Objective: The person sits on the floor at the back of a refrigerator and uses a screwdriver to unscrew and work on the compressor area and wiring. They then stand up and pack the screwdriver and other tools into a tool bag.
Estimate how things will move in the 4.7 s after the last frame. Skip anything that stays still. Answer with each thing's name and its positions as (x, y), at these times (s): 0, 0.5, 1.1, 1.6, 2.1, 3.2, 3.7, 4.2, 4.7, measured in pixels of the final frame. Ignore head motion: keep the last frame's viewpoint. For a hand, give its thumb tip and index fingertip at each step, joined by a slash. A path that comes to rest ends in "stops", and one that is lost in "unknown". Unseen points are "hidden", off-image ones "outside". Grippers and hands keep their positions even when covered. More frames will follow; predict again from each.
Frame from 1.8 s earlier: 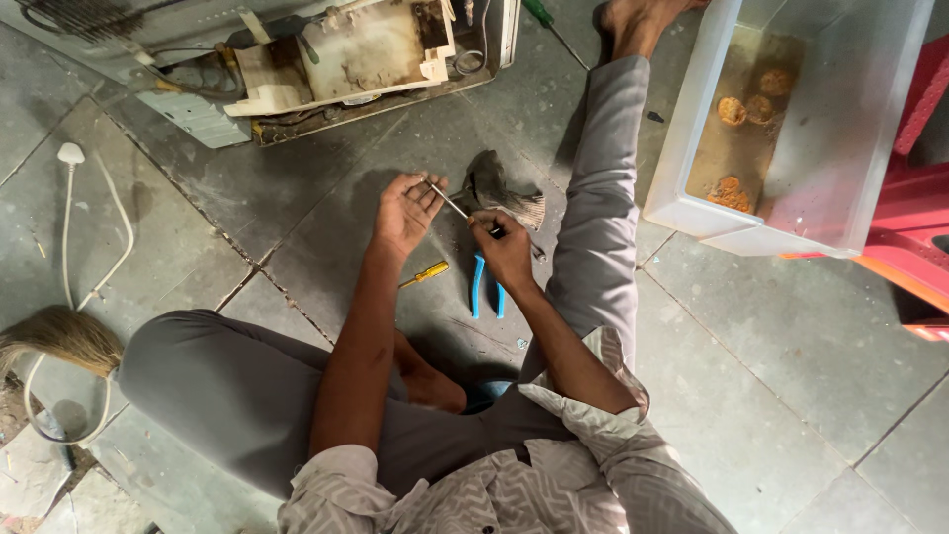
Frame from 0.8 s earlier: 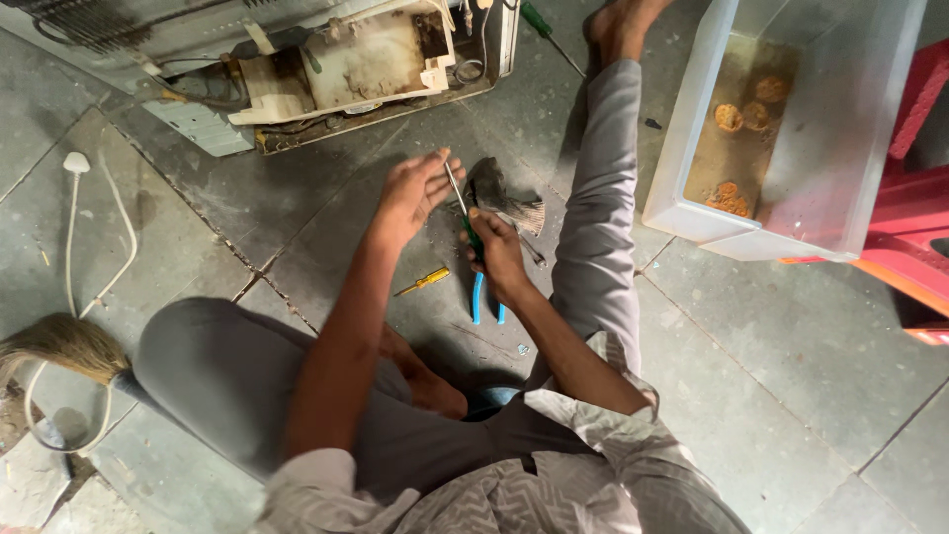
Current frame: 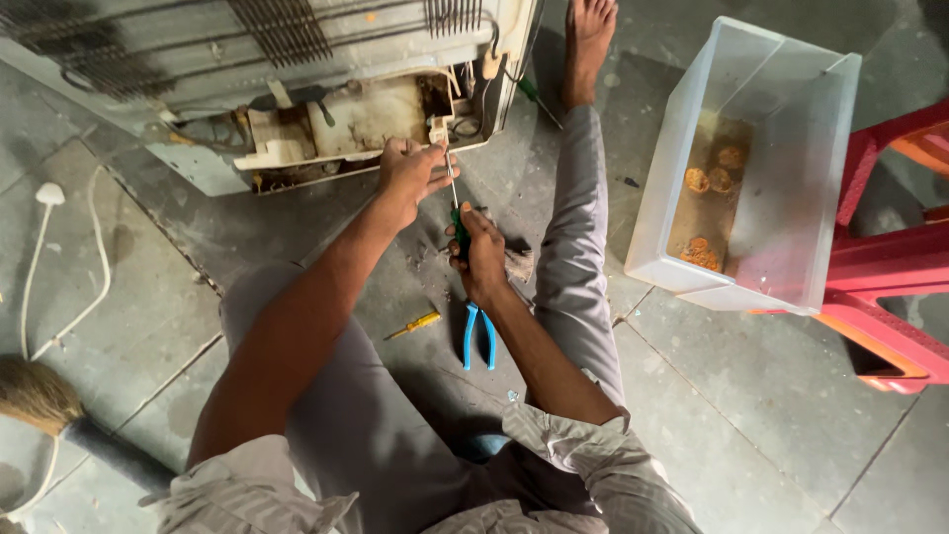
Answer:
green-handled screwdriver: (455, 208) (454, 199) (468, 197) (470, 183) (465, 136) (477, 142) (469, 140) (473, 128) (471, 117)
white plastic drain tray: (348, 125) (348, 125) (359, 118) (356, 124) (350, 127) (356, 131) (355, 132) (356, 138) (374, 125)
left hand: (442, 146)/(423, 153) (437, 140)/(419, 129) (456, 137)/(449, 125) (455, 124)/(453, 108) (451, 92)/(452, 75) (466, 94)/(476, 93) (470, 93)/(475, 96) (440, 109)/(437, 109) (321, 179)/(282, 173)
right hand: (467, 210)/(457, 219) (465, 203)/(455, 212) (480, 201)/(470, 210) (482, 187)/(470, 195) (477, 133)/(465, 147) (474, 129)/(465, 140) (468, 131)/(464, 146) (479, 126)/(481, 143) (473, 115)/(466, 117)

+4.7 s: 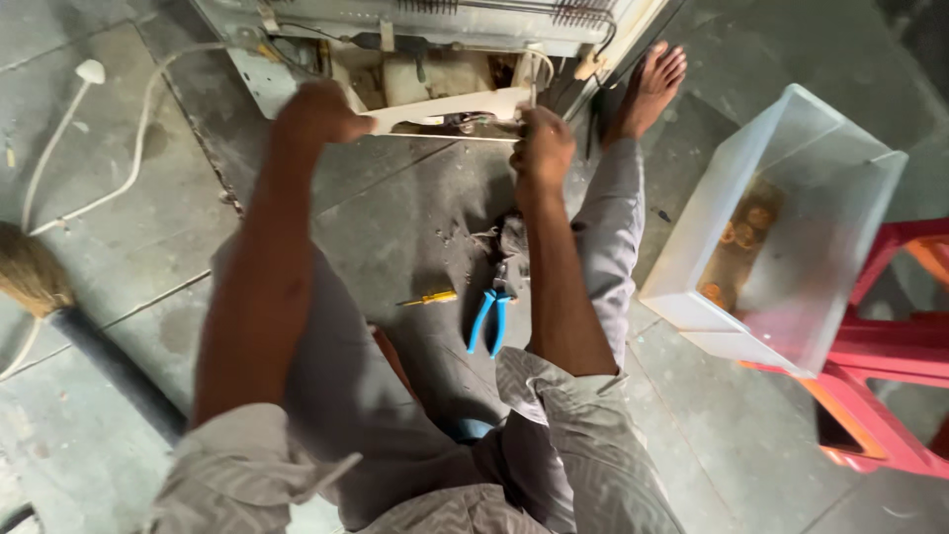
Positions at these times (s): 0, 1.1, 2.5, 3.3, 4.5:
white plastic drain tray: (430, 95) (421, 83) (417, 77) stops
left hand: (370, 131)/(334, 117) (324, 66)/(325, 66) (318, 50)/(323, 52) stops
right hand: (532, 108)/(523, 109) (529, 116)/(526, 126) (528, 108)/(503, 121) (524, 105)/(505, 121) (505, 112)/(504, 110)

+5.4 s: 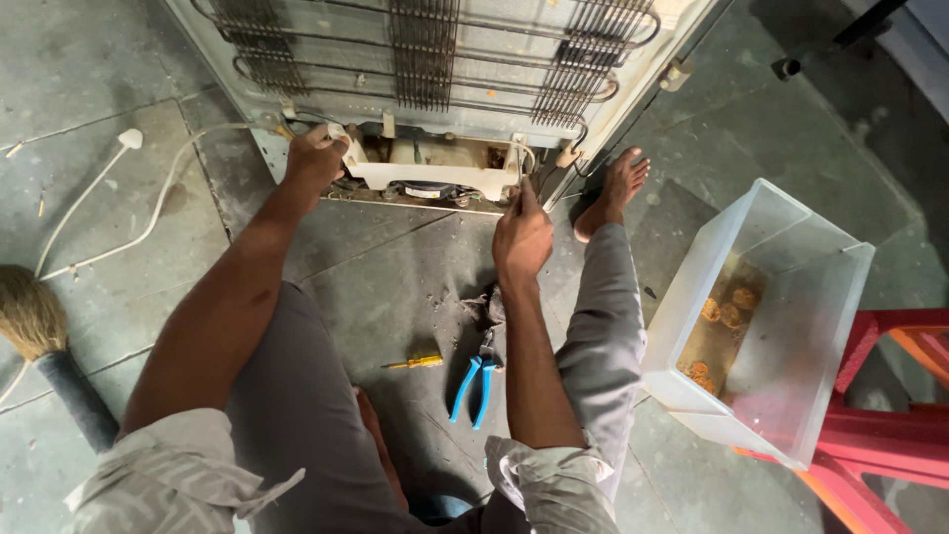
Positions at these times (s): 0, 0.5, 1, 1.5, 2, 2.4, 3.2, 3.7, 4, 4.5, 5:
green-handled screwdriver: (522, 185) (519, 188) (513, 192) (514, 184) (514, 192) (515, 185) (510, 225) (552, 336) (571, 324) stops
blue-handled pliers: (477, 378) (477, 378) (477, 378) (477, 378) (477, 378) (477, 378) (477, 378) (477, 378) (477, 378) (476, 406) (479, 408)
left hand: (347, 139)/(346, 134) (354, 148)/(353, 145) (340, 138)/(341, 135) (344, 133)/(334, 141) (342, 130)/(330, 133) (340, 132)/(329, 136) (339, 130)/(325, 129) (407, 250)/(382, 241) (461, 354)/(449, 332) (494, 361)/(479, 363) (494, 342)/(486, 338)
right hand: (515, 191)/(523, 186) (515, 192)/(522, 178) (522, 198)/(522, 178) (517, 183)/(523, 165) (519, 192)/(507, 190) (515, 185)/(517, 177) (523, 223)/(505, 226) (563, 339)/(549, 339) (578, 327)/(564, 324) (577, 326)/(564, 320) (572, 323)/(558, 319)

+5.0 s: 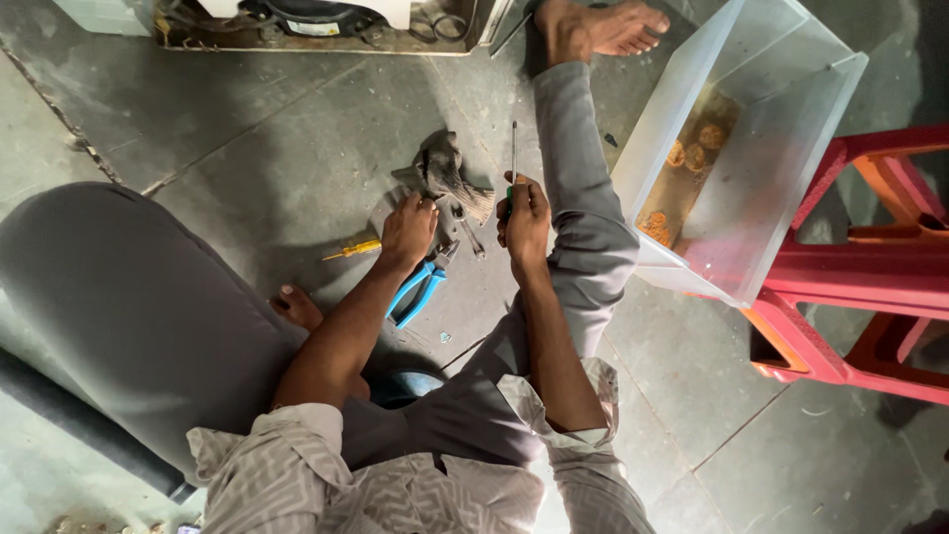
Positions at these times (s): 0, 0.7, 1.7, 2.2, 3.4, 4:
green-handled screwdriver: (513, 178) (425, 203) (252, 139) (231, 179) (235, 42) (239, 29)
white plastic drain tray: (319, 4) (319, 4) (319, 4) (319, 4) outside outside
blue-handled pliers: (424, 283) (404, 299) stops
left hand: (439, 210)/(429, 208) (371, 149)/(385, 152) (108, 48)/(141, 39) (137, 99)/(140, 117) outside outside
right hand: (519, 180)/(505, 178) (425, 215)/(421, 202) (255, 167)/(236, 128) (234, 198)/(217, 158) (233, 55)/(230, 43) (231, 39)/(236, 29)

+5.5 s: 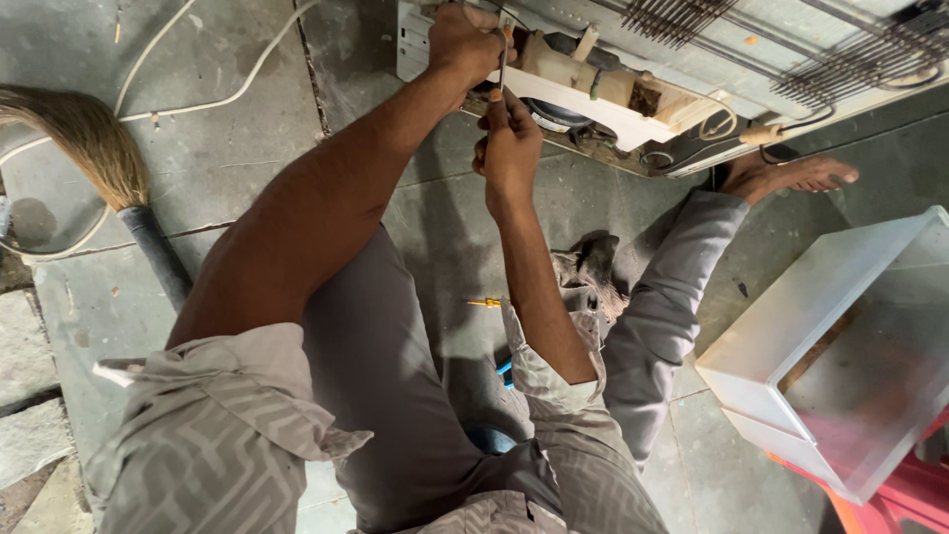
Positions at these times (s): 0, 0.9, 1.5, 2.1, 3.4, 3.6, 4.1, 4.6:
green-handled screwdriver: (500, 95) (490, 91) (490, 91) (497, 81) (477, 87) (459, 97) (449, 87) (456, 82)
left hand: (505, 30)/(500, 19) (514, 36)/(506, 12) (509, 41)/(507, 16) (503, 39)/(504, 27) (492, 49)/(494, 83) (471, 45)/(482, 72) (461, 77)/(454, 58) (460, 66)/(467, 93)
right hand: (497, 100)/(490, 94) (503, 97)/(474, 97) (498, 91)/(480, 102) (486, 92)/(495, 92) (500, 183)/(484, 182) (476, 319)/(475, 314) (470, 304)/(467, 296) (472, 302)/(468, 296)

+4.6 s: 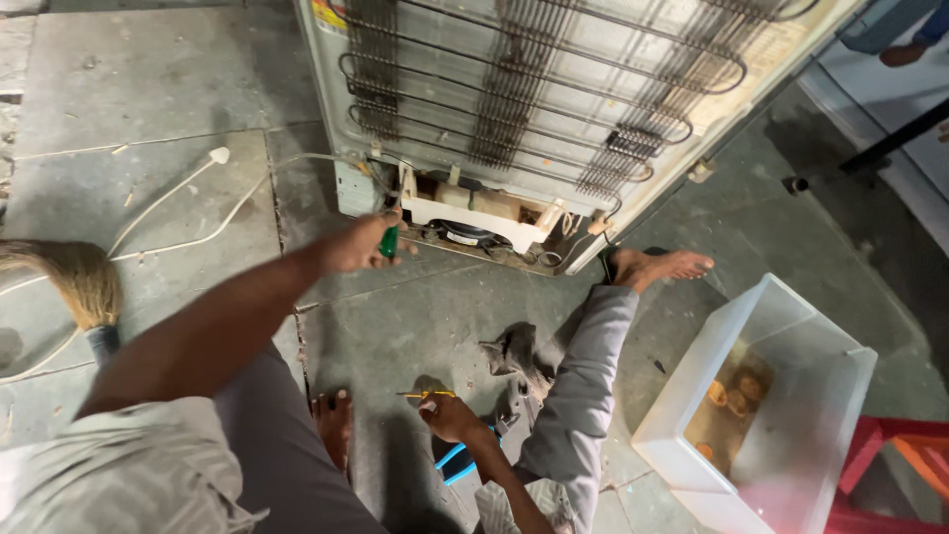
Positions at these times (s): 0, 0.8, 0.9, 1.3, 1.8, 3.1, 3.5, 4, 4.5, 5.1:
green-handled screwdriver: (393, 224) (391, 202) (397, 210) (407, 199) (408, 205) (392, 214) (390, 208) (389, 213) (395, 201) (387, 207)
left hand: (395, 212)/(403, 231) (386, 191)/(398, 202) (394, 200)/(409, 200) (415, 202)/(409, 176) (407, 196)/(410, 196) (381, 214)/(387, 216) (393, 206)/(377, 214) (378, 207)/(383, 209) (398, 222)/(398, 212) (372, 206)/(378, 206)
right hand: (423, 413)/(420, 409) (423, 409)/(423, 406) (426, 410)/(426, 407) (429, 418)/(430, 415) (432, 428)/(432, 427) (430, 413)/(430, 407) stops

